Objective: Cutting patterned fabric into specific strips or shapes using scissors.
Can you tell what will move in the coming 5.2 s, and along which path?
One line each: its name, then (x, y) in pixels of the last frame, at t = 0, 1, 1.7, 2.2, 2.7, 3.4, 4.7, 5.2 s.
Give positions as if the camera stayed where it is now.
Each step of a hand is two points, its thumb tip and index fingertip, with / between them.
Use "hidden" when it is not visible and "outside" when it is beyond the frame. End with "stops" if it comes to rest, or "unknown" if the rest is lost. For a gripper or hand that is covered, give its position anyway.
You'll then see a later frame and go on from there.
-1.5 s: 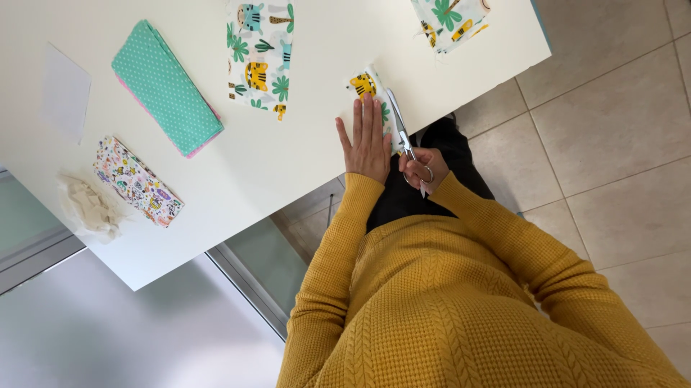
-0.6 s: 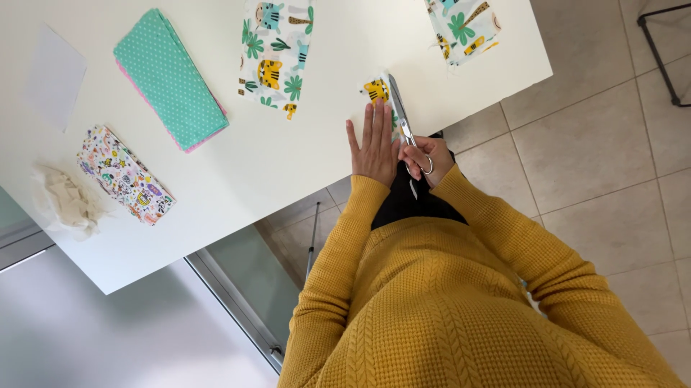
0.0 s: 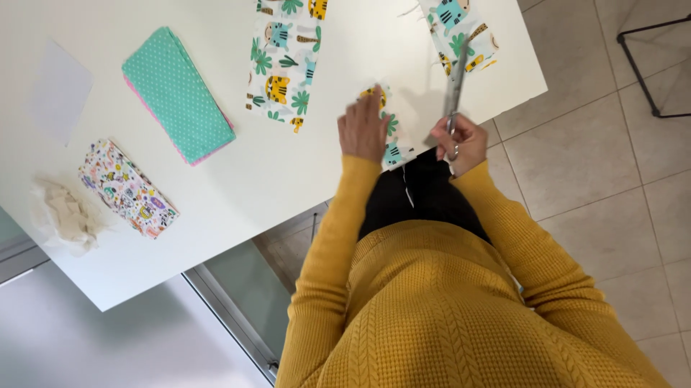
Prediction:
metal scissors: (452, 105) (459, 50) (506, 80) (500, 81) (496, 77) (498, 79) (390, 61) (422, 132)
tiger and palm print fabric piece: (387, 129) (401, 21) outside stops
tiger and palm print fabric piece: (284, 59) (284, 59) (284, 77) (284, 71) (287, 69) (286, 67) (293, 56) (364, 86)
left hand: (392, 121)/(377, 88) outside (286, 21)/(276, 9) (266, 10)/outside (256, 5)/outside (258, 12)/outside (282, 31)/(275, 21) (288, 82)/(303, 66)
right hand: (432, 130)/(434, 134) (430, 77)/(460, 65) (469, 87)/(496, 89) (460, 93)/(485, 92) (455, 96)/(481, 91) (458, 97)/(482, 93) (348, 84)/(374, 32) (406, 96)/(420, 101)

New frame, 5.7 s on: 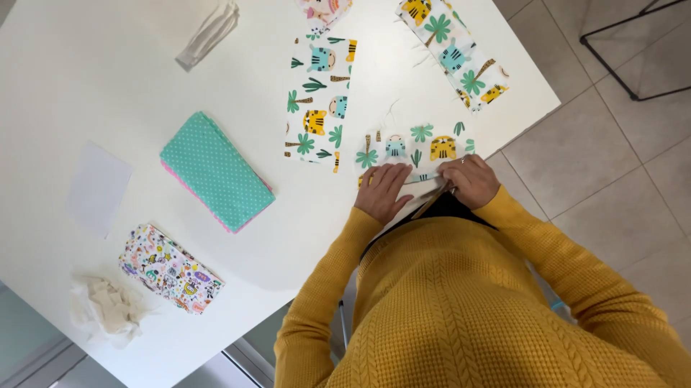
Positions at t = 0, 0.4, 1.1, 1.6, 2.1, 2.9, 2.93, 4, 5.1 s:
metal scissors: (443, 191) (467, 186) (468, 109) (462, 105) (458, 107) (450, 106) (450, 106) (467, 204) (469, 196)
tiger and palm print fabric piece: (416, 152) (428, 156) (407, 144) (405, 144) (405, 145) (421, 142) (422, 142) (414, 123) (418, 124)
left hand: (412, 196)/(409, 168) (388, 181)/(392, 175) (362, 160)/(355, 162) (362, 159)/(351, 169) (361, 158)/(348, 161) (379, 142)/(436, 148) (379, 141)/(436, 148) (435, 171)/(400, 96) (443, 169)/(399, 99)
right hand: (450, 174)/(448, 174) (476, 177)/(475, 173) (459, 133)/(476, 115) (458, 129)/(474, 113) (456, 127)/(471, 114) (451, 130)/(468, 115) (451, 130)/(468, 115) (489, 229)/(471, 236) (484, 209)/(471, 218)

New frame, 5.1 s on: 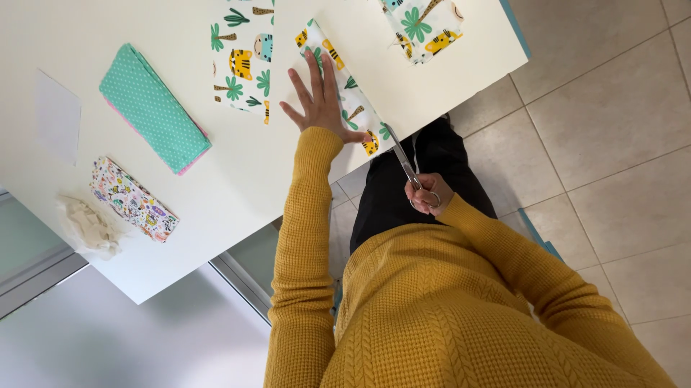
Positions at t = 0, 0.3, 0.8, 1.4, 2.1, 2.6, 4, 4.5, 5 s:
metal scissors: (410, 174) (402, 162) (402, 158) (393, 143) (387, 141) (371, 123) (345, 96) (343, 91) (373, 68)
tiger and palm print fabric piece: (345, 89) (348, 94) (349, 98) (350, 97) (342, 101) stops
left hand: (374, 144)/(323, 58) (376, 149)/(328, 63) (379, 154)/(331, 68) (379, 154)/(333, 68) (376, 153)/(328, 69) (375, 154)/(326, 70) (372, 152)/(321, 78) (375, 154)/(320, 78) (376, 148)/(319, 69)
right hand: (419, 192)/(412, 197) (419, 184)/(402, 191) (412, 177)/(403, 186) (406, 159)/(393, 171) (391, 160)/(389, 168) (377, 143)/(375, 156) (349, 110)/(351, 131) (343, 105)/(350, 122) (357, 96)/(364, 100)

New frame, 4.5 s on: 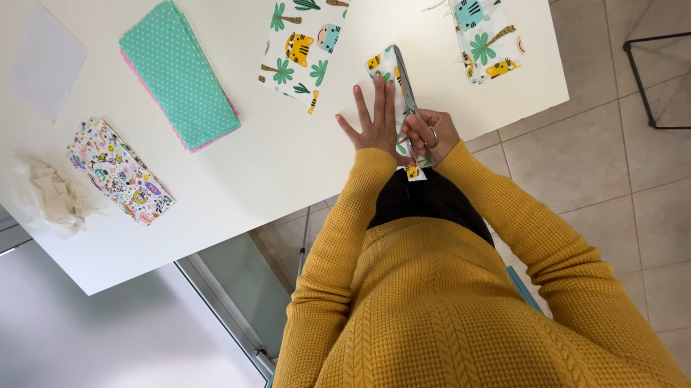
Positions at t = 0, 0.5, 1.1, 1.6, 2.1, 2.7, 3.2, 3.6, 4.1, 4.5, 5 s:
metal scissors: (410, 102) (450, 88) (478, 78) (498, 67) (558, 80) (419, 74) (402, 120) (397, 66) (410, 115) (414, 69) (419, 116)
tiger and palm print fabric piece: (398, 113) (407, 111) (429, 95) (459, 27) (472, 5) stops
tiger and palm print fabric piece: (303, 39) (303, 39) hidden hidden (327, 43) (361, 63) (365, 100) (368, 105) (367, 120) (373, 114) (366, 120)
left hand: (413, 167)/(384, 86) (420, 161)/(387, 77) (416, 54)/(409, 41) outside outside (313, 70)/(313, 45) (300, 94)/(303, 85) (320, 101)/(316, 94) (314, 132)/(315, 125) (312, 130)/(314, 125) (310, 139)/(312, 132)
right hand: (408, 115)/(406, 133) (428, 109)/(430, 114) (449, 99)/(462, 85) (470, 90)/(490, 90) (519, 93)/(534, 98) (389, 92)/(403, 68) (406, 111)/(408, 103) (395, 71)/(395, 42) (419, 109)/(418, 100) (417, 82)/(410, 54) (427, 99)/(421, 98)

